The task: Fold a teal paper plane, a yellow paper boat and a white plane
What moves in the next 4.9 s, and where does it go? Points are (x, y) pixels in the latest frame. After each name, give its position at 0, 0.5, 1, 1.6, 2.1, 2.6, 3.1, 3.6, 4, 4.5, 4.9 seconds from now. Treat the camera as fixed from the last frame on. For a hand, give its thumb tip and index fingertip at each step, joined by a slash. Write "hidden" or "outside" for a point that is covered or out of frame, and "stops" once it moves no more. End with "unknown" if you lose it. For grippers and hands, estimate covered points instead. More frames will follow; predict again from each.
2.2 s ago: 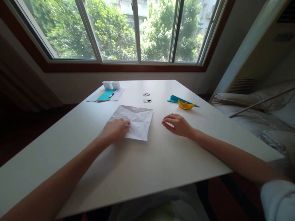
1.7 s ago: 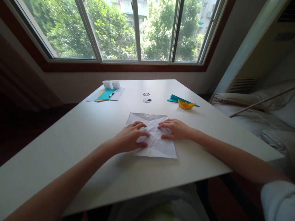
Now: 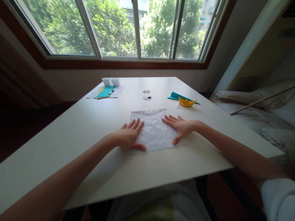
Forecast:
white creased paper sheet: (152, 128) (152, 127) (150, 128) (151, 128) (150, 127) (150, 124) (151, 120) (154, 125) (153, 130) (153, 128) (152, 118)
left hand: (146, 149)/(143, 122) (136, 147)/(136, 120) (136, 146)/(135, 120) (136, 146)/(134, 119) (134, 132)/(132, 115) (134, 120)/(133, 115) (133, 117)/(133, 113) (133, 122)/(134, 122) (136, 131)/(138, 127) (143, 145)/(148, 134) (137, 122)/(141, 121)
right hand: (173, 145)/(162, 119) (162, 127)/(158, 117) (140, 124)/(137, 115) (156, 114)/(155, 107) (170, 114)/(169, 111) (168, 120)/(168, 111) (169, 117)/(167, 114) (172, 118)/(169, 117) (171, 121)/(168, 122) (166, 126)/(162, 125) (165, 122)/(162, 119)

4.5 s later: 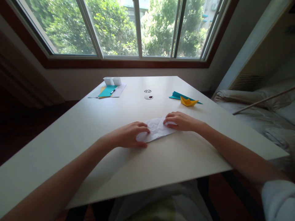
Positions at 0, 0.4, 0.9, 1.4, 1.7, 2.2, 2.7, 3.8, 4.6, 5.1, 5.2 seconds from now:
white creased paper sheet: (156, 129) (154, 118) (155, 121) (155, 123) (155, 126) (155, 130) (155, 130) (154, 129) (155, 125) (151, 123) (151, 122)
left hand: (145, 145)/(151, 134) (140, 122)/(144, 122) (137, 116)/(137, 110) (137, 115)/(136, 112) (138, 117)/(138, 115) (139, 123)/(145, 124) (150, 128)/(146, 127) (145, 138)/(139, 121) (137, 119)/(137, 112) (140, 125)/(143, 121) (142, 131)/(145, 124)
right hand: (168, 127)/(164, 125) (168, 122)/(164, 119) (173, 108)/(169, 105) (173, 109)/(169, 107) (171, 113)/(168, 111) (167, 119)/(163, 118) (161, 124)/(161, 124) (168, 136)/(165, 119) (169, 123)/(167, 110) (173, 111)/(173, 112) (174, 111)/(172, 114)

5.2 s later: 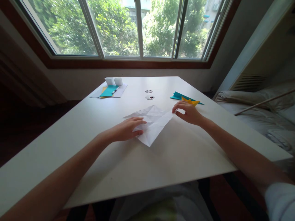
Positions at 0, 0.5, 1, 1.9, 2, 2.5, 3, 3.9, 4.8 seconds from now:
white creased paper sheet: (152, 122) (154, 128) (154, 129) (153, 121) (154, 122) (154, 119) (157, 128) (155, 135) (156, 135)
left hand: (143, 132)/(146, 124) (147, 135)/(151, 134) (136, 117)/(134, 111) (136, 118)/(137, 111) (136, 119)/(138, 111) (136, 120)/(136, 113) (136, 125)/(137, 125) (150, 138)/(156, 133) (154, 146)/(154, 127)
right hand: (176, 112)/(173, 114) (172, 123)/(169, 122) (171, 127)/(168, 120) (172, 117)/(170, 111) (173, 117)/(171, 112) (175, 116)/(175, 113) (176, 118)/(173, 117) (163, 135)/(158, 130) (165, 144)/(158, 127)

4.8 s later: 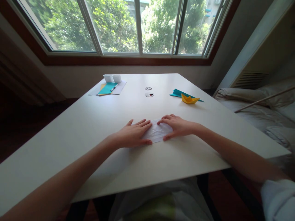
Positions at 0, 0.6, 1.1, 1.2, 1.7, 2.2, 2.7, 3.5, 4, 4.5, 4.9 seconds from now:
white creased paper sheet: (156, 131) (156, 131) (157, 129) (156, 130) (156, 130) (159, 128) (155, 122) (156, 121) (155, 126) (155, 126) (156, 123)
left hand: (153, 143)/(154, 124) (139, 146)/(144, 123) (140, 145)/(145, 120) (141, 145)/(146, 120) unknown
right hand: (164, 141)/(157, 124) (175, 139)/(165, 121) (165, 124)/(163, 117) (159, 127)/(154, 118) (163, 136)/(161, 118) (182, 139)/(173, 115) (176, 128)/(167, 117) (176, 103)/(174, 105) (176, 119)/(179, 118) (178, 121)/(179, 118) (178, 119)/(180, 118)

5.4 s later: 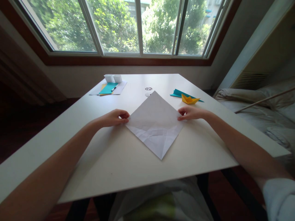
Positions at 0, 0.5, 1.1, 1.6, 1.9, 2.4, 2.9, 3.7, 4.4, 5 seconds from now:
white creased paper sheet: (155, 123) (155, 120) (157, 124) (156, 128) (156, 128) (157, 129) (155, 127) (168, 123) stops
left hand: (129, 121)/(128, 121) (128, 121)/(128, 120) (128, 121)/(129, 120) (127, 122)/(129, 123) (130, 121)/(130, 123) (150, 132)/(155, 125) (148, 143)/(151, 122) (142, 119)/(142, 117) (140, 113)/(138, 109) (139, 111)/(136, 106)
right hand: (178, 120)/(180, 119) (178, 117)/(180, 116) (180, 117)/(177, 117) (182, 118)/(173, 119) (182, 120)/(172, 120) (171, 123)/(165, 123) (163, 143)/(157, 139) (173, 104)/(170, 101) (173, 107)/(172, 104) (175, 107)/(173, 104)

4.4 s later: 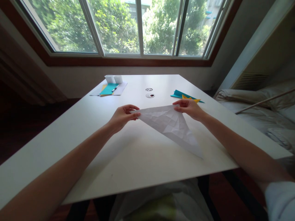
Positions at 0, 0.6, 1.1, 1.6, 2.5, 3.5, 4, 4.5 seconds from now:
white creased paper sheet: (171, 123) (171, 123) (172, 123) (174, 124) (175, 124) (174, 128) (172, 128) (171, 131)
left hand: (141, 115)/(139, 110) (140, 112)/(138, 108) (141, 110)/(139, 109) (142, 116)/(137, 116) (142, 118)/(136, 118) (142, 122)/(140, 122) (138, 124)/(138, 125) (141, 125)/(149, 128)
right hand: (175, 109)/(173, 105) (176, 109)/(174, 105) (176, 109)/(175, 106) (176, 108)/(174, 105) (177, 107)/(175, 105) (173, 113)/(172, 111) (170, 117)/(169, 117) (171, 117)/(166, 119)

